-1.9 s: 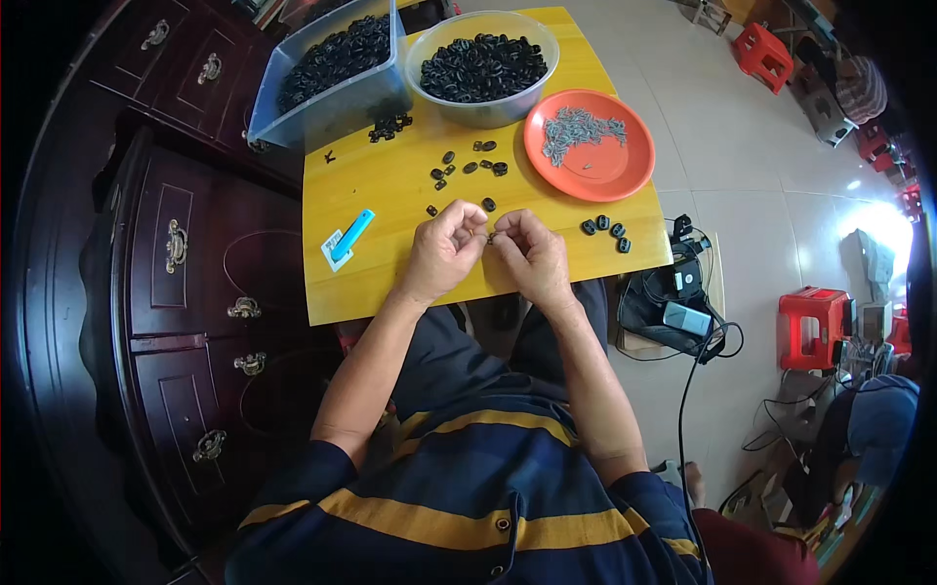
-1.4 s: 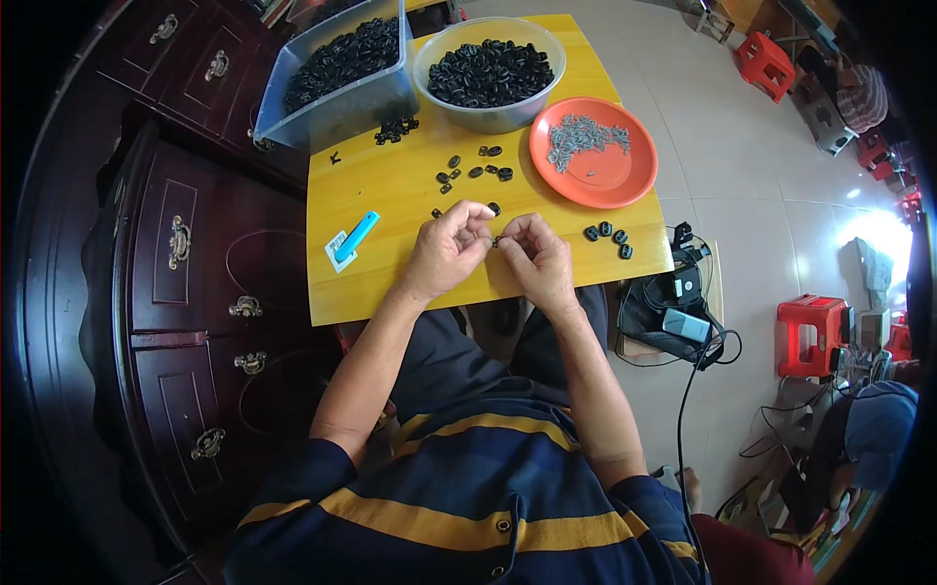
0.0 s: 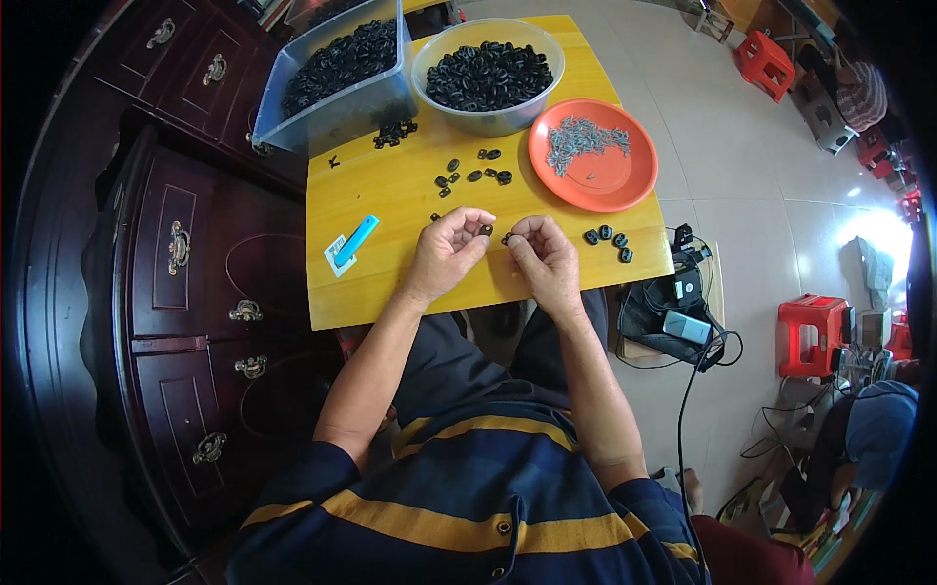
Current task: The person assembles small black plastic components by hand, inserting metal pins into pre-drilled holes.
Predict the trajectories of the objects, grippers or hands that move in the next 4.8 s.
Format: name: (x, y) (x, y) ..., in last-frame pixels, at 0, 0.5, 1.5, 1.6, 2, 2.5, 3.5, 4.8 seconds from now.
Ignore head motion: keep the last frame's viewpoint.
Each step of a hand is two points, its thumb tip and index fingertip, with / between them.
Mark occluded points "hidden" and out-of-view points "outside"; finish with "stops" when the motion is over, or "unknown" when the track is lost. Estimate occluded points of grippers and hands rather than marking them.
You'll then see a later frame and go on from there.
black oval plastic shell: (485, 230) (484, 229) (481, 229) (482, 232) (487, 234) (498, 238) (505, 233) (510, 227)
left hand: (486, 240)/(490, 225) (472, 227)/(477, 217) (482, 240)/(484, 221) (483, 240)/(485, 221) (487, 248)/(492, 228) (495, 247)/(502, 227) (507, 243)/(508, 226) (510, 236)/(516, 212)
right hand: (512, 239)/(516, 236) (513, 238)/(515, 235) (510, 242)/(513, 235) (510, 242)/(512, 235) (510, 242)/(513, 235) (511, 242)/(514, 234) (518, 231)/(511, 226) (525, 222)/(515, 225)

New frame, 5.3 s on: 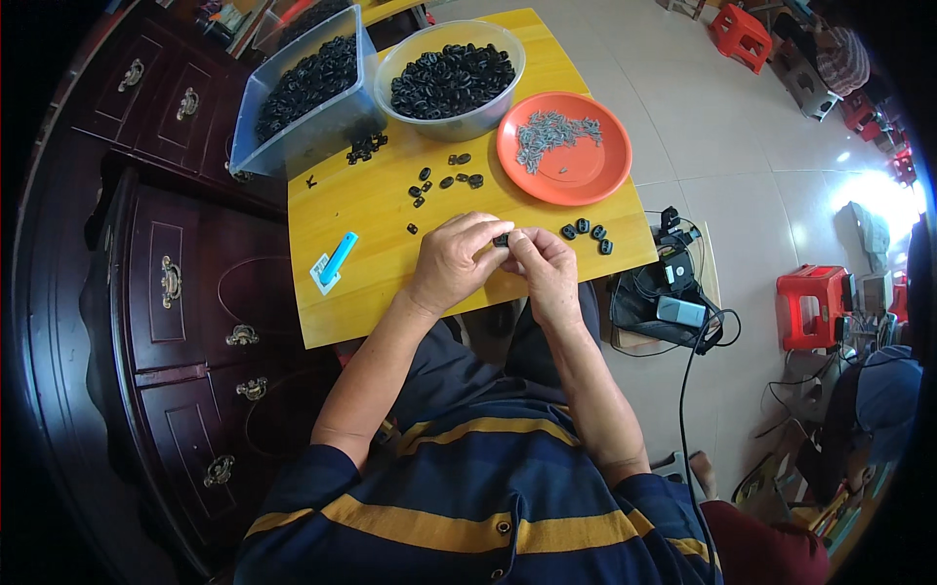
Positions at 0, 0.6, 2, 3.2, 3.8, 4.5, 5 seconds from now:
black oval plastic shell: (501, 240) (561, 261) (579, 246) stops
small black plastic insert: hidden hidden (489, 241) (510, 239) hidden hidden hidden
left hand: (503, 247)/(506, 227) (546, 269)/(548, 244) (483, 242)/(483, 246) (505, 223)/(506, 229) (562, 167)/(559, 169) (559, 166)/(554, 164) (558, 144)/(555, 141)
right hand: (515, 234)/(505, 239) (573, 260)/(573, 264) (496, 247)/(497, 240) (518, 237)/(518, 236) (519, 243)/(523, 244) (527, 239)/(528, 239) (587, 174)/(580, 174)

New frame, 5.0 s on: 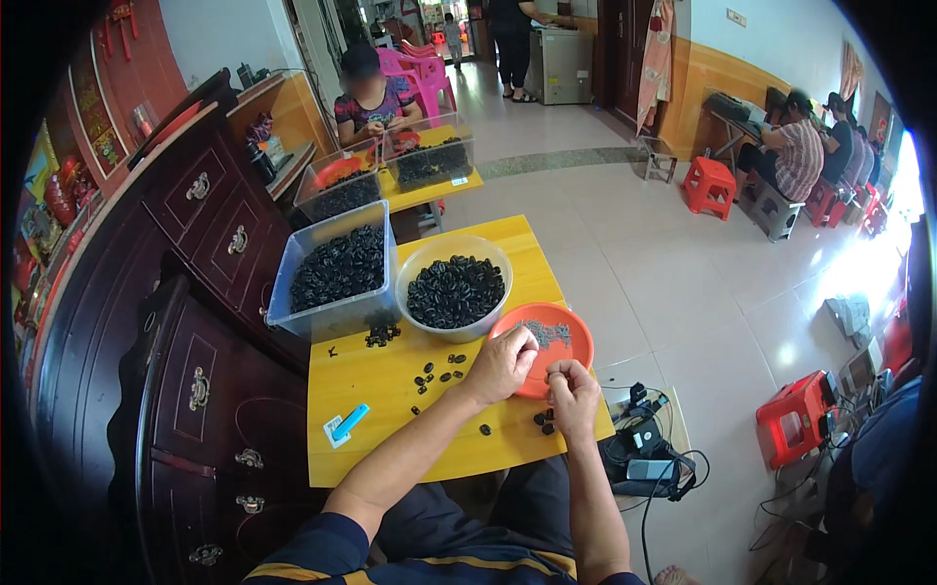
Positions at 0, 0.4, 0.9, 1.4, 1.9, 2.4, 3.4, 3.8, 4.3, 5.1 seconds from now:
small black plastic insert: hidden hidden hidden hidden hidden hidden (488, 425) (489, 425) (501, 423) (516, 419)
left hand: (532, 350)/(530, 348) (534, 354)/(536, 345) (525, 352)/(528, 342) (499, 350)/(500, 343) (458, 394)/(457, 389) (452, 416)/(454, 412) (476, 425)/(477, 413) (480, 425)/(479, 413) (481, 423)/(484, 405) (483, 431)/(483, 428)
right hand: (555, 371)/(549, 371) (544, 353)/(539, 360) (535, 357)/(539, 362) (532, 356)/(539, 359) (549, 354)/(554, 357) (558, 360)/(560, 357) (496, 428)/(495, 420) (492, 431)/(492, 425) (504, 426)/(505, 419) (520, 421)/(522, 414)

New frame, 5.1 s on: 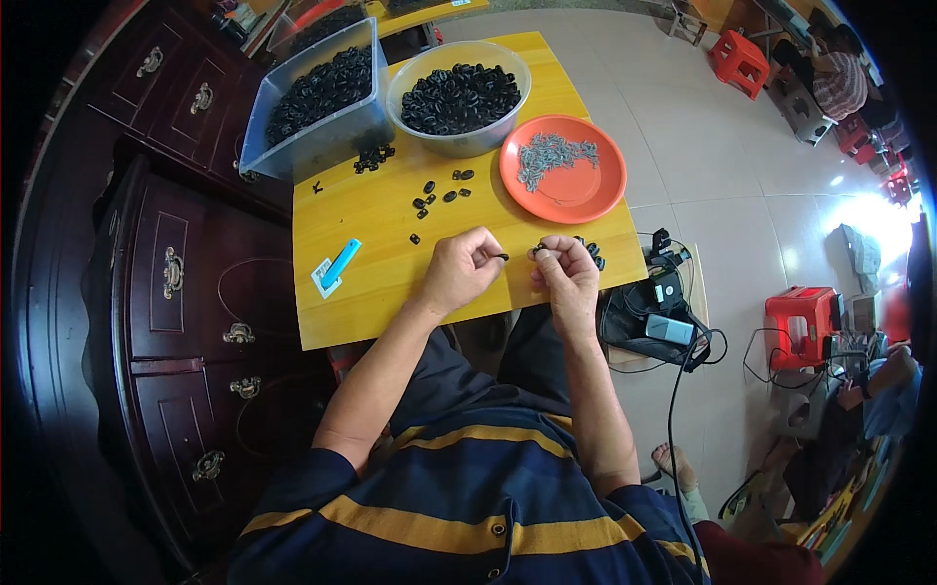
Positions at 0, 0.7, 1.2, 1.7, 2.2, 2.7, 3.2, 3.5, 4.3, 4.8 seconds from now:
black oval plastic shell: (501, 256) (499, 251) (502, 250) (507, 257) (512, 251) (515, 253) (516, 256) (517, 260) (550, 245) (550, 245)
small black plastic insert: (537, 249) (516, 256) (515, 256) hidden hidden hidden hidden hidden hidden hidden
left hand: (497, 263)/(497, 259) (498, 261)/(501, 243) (499, 262)/(506, 242) (501, 263)/(511, 246) (516, 260)/(518, 227) (512, 259)/(516, 242) (514, 261)/(520, 245) (515, 263)/(519, 250) (514, 245)/(519, 226) (467, 198)/(464, 190)
right hand: (542, 252)/(544, 244) (520, 258)/(521, 250) (520, 257)/(519, 251) (516, 258)/(511, 254) (524, 247)/(515, 247) (529, 247)/(519, 252) (530, 251)/(522, 258) (530, 254)/(521, 262) (521, 283)/(517, 298) (499, 261)/(495, 275)

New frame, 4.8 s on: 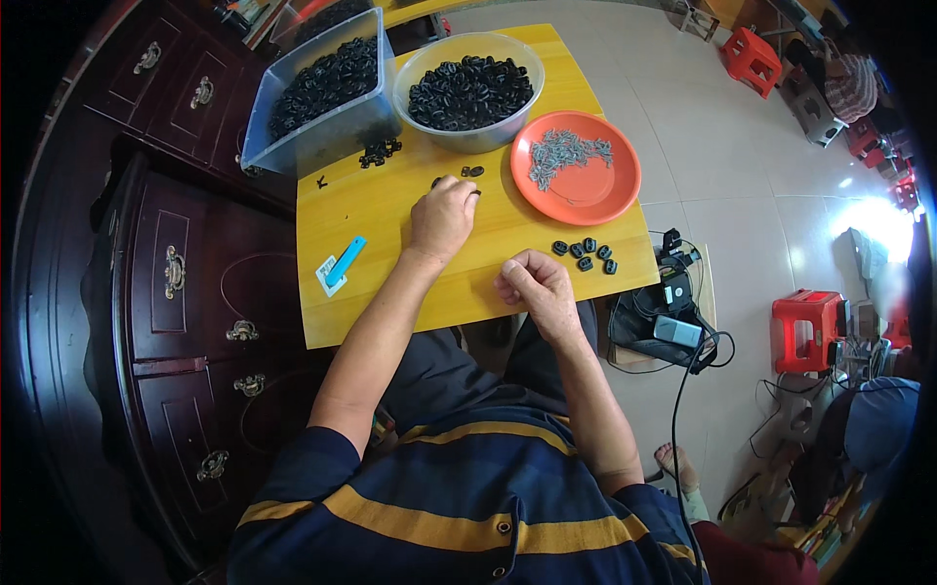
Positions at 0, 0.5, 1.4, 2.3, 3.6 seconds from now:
small black plastic insert: (477, 192) (489, 213) (515, 261) stops
left hand: (475, 196)/(473, 188) (510, 243)/(507, 248) (571, 195)/(566, 194) (493, 253)/(497, 245) (496, 250)/(501, 226)
right hand: (508, 263)/(504, 277) (521, 251)/(518, 248) (515, 263)/(512, 266) (516, 258)/(513, 251) (513, 260)/(510, 255)

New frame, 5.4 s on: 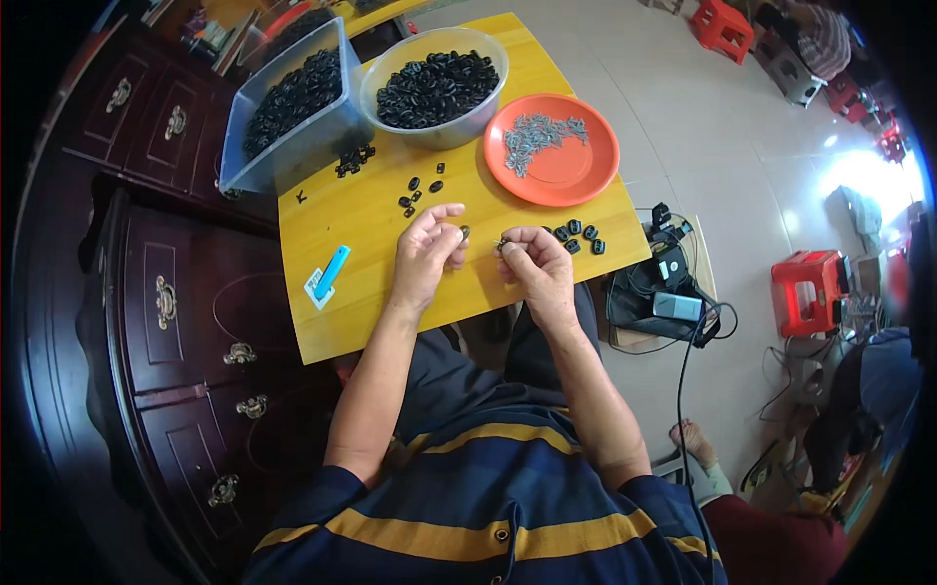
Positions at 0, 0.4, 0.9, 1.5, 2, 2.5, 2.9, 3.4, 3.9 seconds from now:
black oval plastic shell: (464, 231) (470, 249) (480, 251) (475, 251) (472, 254) (487, 258) (466, 257) (441, 256) (446, 244)
left hand: (458, 227)/(462, 214) (469, 252)/(474, 238) (478, 260)/(482, 240) (476, 262)/(479, 240) (473, 263)/(476, 242) (491, 264)/(486, 251) (507, 290)/(504, 284) (442, 259)/(449, 250) (453, 250)/(450, 234)

